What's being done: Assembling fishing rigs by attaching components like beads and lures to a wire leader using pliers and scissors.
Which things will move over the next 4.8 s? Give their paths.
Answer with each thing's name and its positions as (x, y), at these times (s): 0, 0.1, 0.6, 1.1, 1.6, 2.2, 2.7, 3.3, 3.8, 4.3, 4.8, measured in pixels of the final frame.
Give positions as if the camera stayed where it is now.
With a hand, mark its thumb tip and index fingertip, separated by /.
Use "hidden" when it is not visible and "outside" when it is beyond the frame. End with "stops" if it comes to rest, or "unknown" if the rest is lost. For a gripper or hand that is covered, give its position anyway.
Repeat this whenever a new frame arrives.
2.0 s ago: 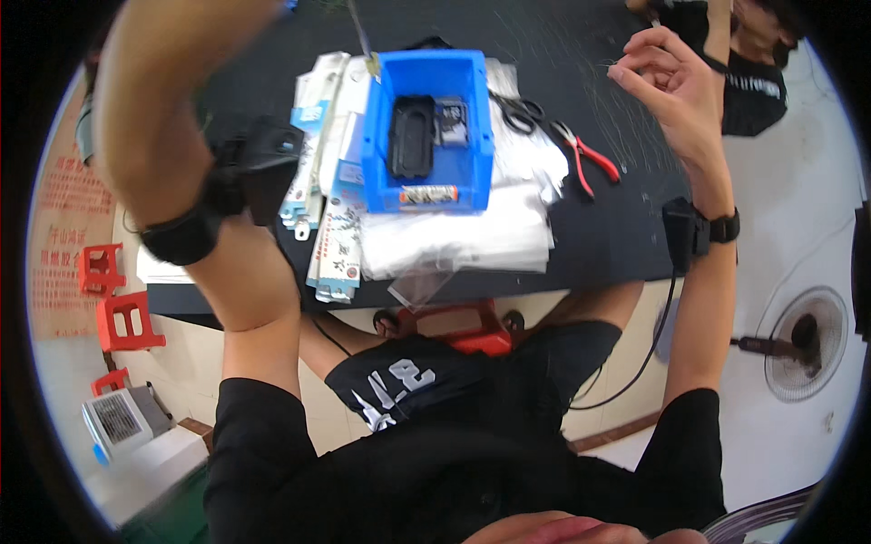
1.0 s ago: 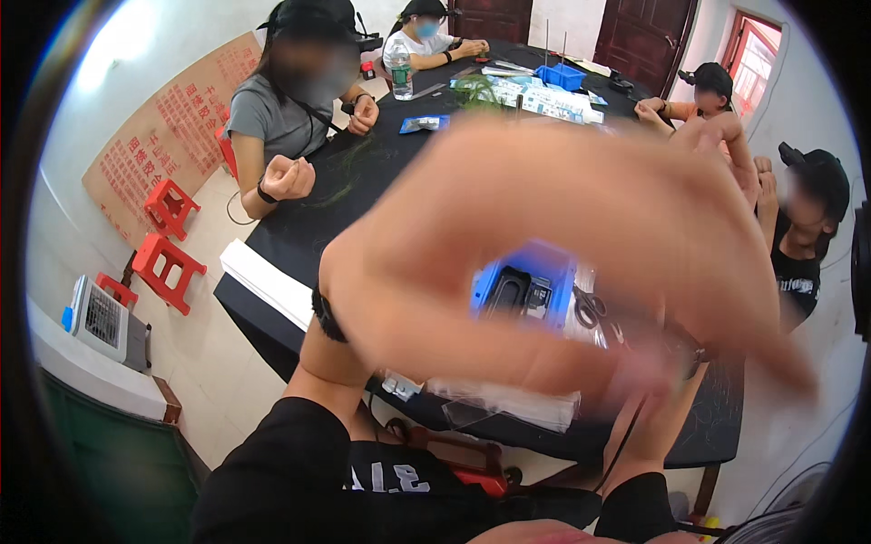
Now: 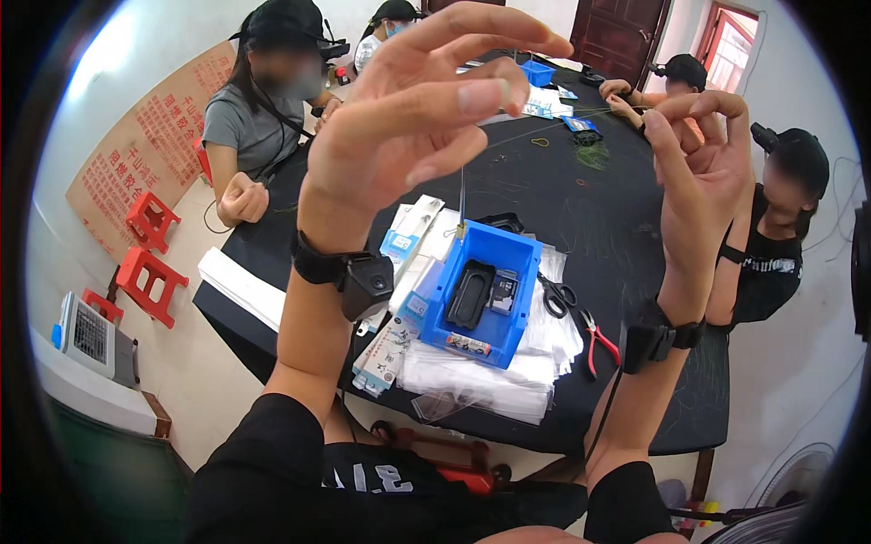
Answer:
fishing hook rig with green line: (599, 112) (600, 111) (607, 123) (614, 136) (620, 149) (613, 143) (613, 147) (605, 151) (601, 135) (594, 117) (590, 117)
left hand: (435, 94)/(506, 21) (413, 68)/(486, 10) (541, 20)/outside (504, 238)/(624, 66) (574, 136)/(601, 134) (568, 143)/(591, 127) (567, 149)/(589, 137) (569, 160)/(584, 139) (566, 141)/(575, 125) (562, 122)/(572, 108) (566, 108)/(572, 104)
right hand: (650, 116)/(685, 102) (651, 119)/(686, 104) (637, 154)/(691, 123) (623, 162)/(686, 128) (633, 152)/(661, 102) (630, 151)/(645, 106) (635, 143)/(651, 113) (620, 154)/(641, 123) (626, 137)/(637, 121) (637, 128)/(618, 113) (599, 339)/(622, 329)

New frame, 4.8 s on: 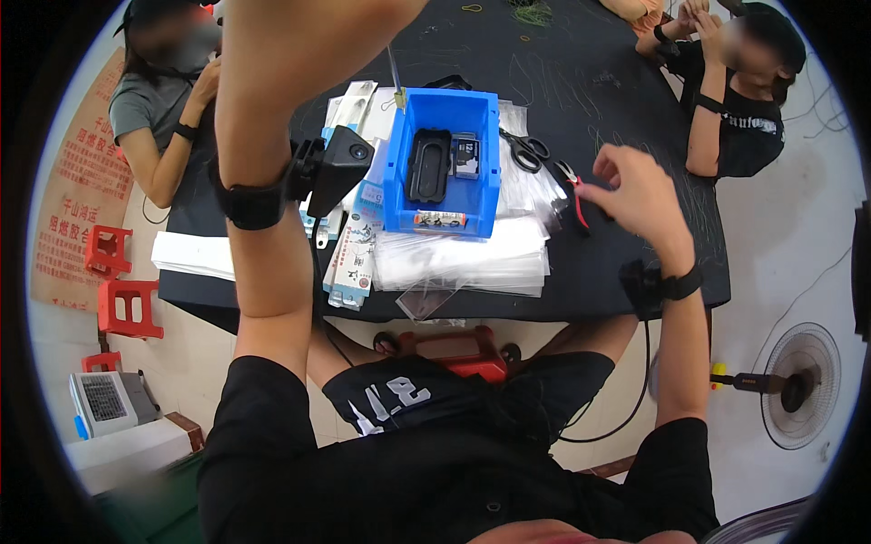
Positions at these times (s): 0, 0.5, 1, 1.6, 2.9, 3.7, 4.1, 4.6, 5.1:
red-handled pliers: (576, 184) (593, 187) hidden hidden outside hidden outside outside outside
right hand: (584, 191)/(607, 179) (588, 207)/(606, 206) (733, 30)/outside outside outside outside outside outside outside

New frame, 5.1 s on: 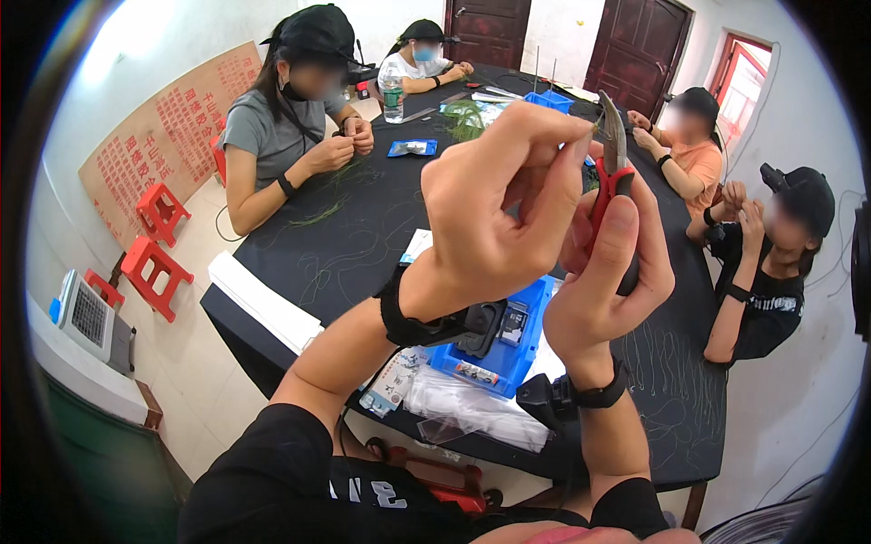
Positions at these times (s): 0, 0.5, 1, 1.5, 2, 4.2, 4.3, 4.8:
red-handled pliers: (612, 171) (703, 161) (625, 158) (617, 159) (619, 153) (644, 159) (646, 164) (650, 177)
fishing hook rig with green line: (596, 128) (600, 132) (553, 81) (561, 82) (563, 90) (568, 94) (581, 109) (589, 126)
left hand: (570, 145)/(575, 130) (574, 146)/(584, 137) (543, 105)/(543, 89) (550, 108)/(548, 81) (549, 116)/(554, 101) (548, 111)/(559, 97) (555, 118)/(568, 103) (571, 127)/(581, 116)
right hand: (619, 192)/(606, 148) (718, 186)/(677, 128) (615, 190)/(618, 137) (595, 176)/(626, 117) (595, 172)/(626, 113) (623, 183)/(641, 124) (631, 190)/(642, 133) (639, 208)/(644, 144)

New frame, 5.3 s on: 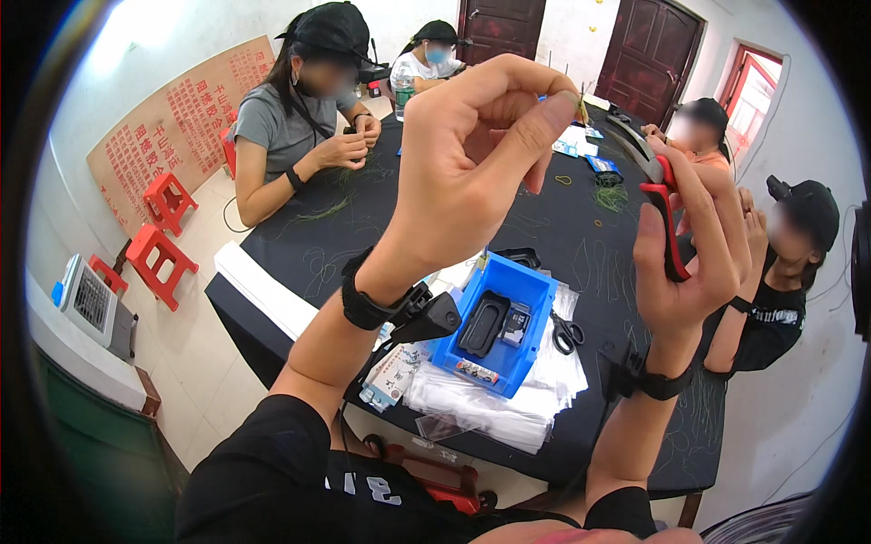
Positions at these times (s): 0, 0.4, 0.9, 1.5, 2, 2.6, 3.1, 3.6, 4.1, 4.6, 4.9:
red-handled pliers: (657, 180) (649, 176) (640, 170) (637, 167) (642, 165) (610, 164) (605, 164) (604, 161) (618, 283) (595, 315) hidden
black scissors: (565, 332) (565, 332) (565, 332) (565, 332) (565, 332) (565, 332) (565, 332) (565, 332) (565, 332) (565, 332) (544, 348)
fishing hook rig with green line: (581, 103) (579, 100) (578, 99) (576, 98) (591, 108) (579, 121) (576, 123) (542, 83) hidden hidden hidden
left hand: (568, 108)/(576, 97) (566, 105)/(568, 91) (565, 108)/(567, 91) (563, 107)/(563, 90) (564, 125)/(568, 111) (561, 141)/(566, 127) (558, 142)/(565, 127) (538, 100)/(532, 105) (583, 114)/(588, 119) (603, 162)/(606, 161) (609, 167)/(612, 168)
right hand: (646, 208)/(663, 148) (638, 196)/(655, 137) (630, 193)/(646, 135) (621, 191)/(643, 134) (619, 178)/(651, 135) (589, 178)/(622, 140) (585, 180)/(617, 145) (598, 183)/(620, 151) (611, 284)/(620, 283) (591, 324)/(596, 310) (574, 332)/(581, 317)

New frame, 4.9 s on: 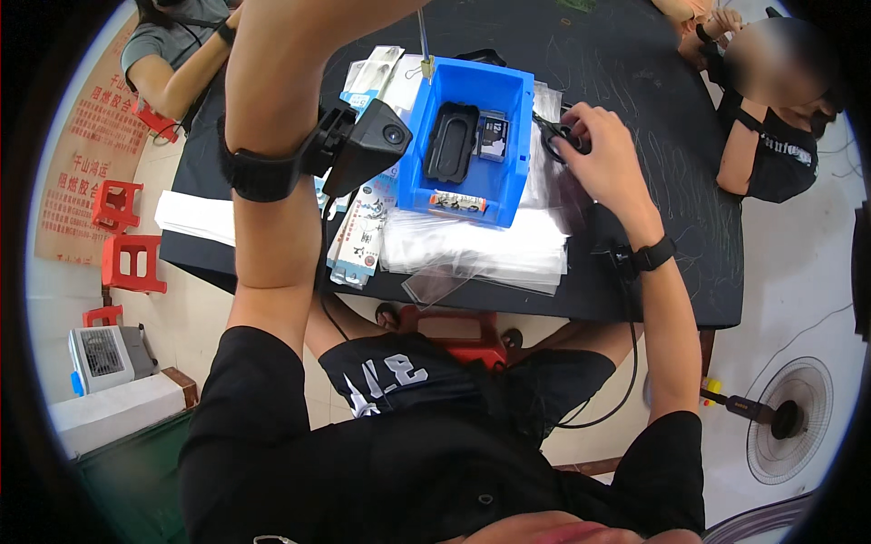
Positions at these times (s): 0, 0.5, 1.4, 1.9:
black scissors: (553, 135) (570, 76) hidden hidden
right hand: (567, 138)/(572, 119) (582, 149)/(584, 117) unknown

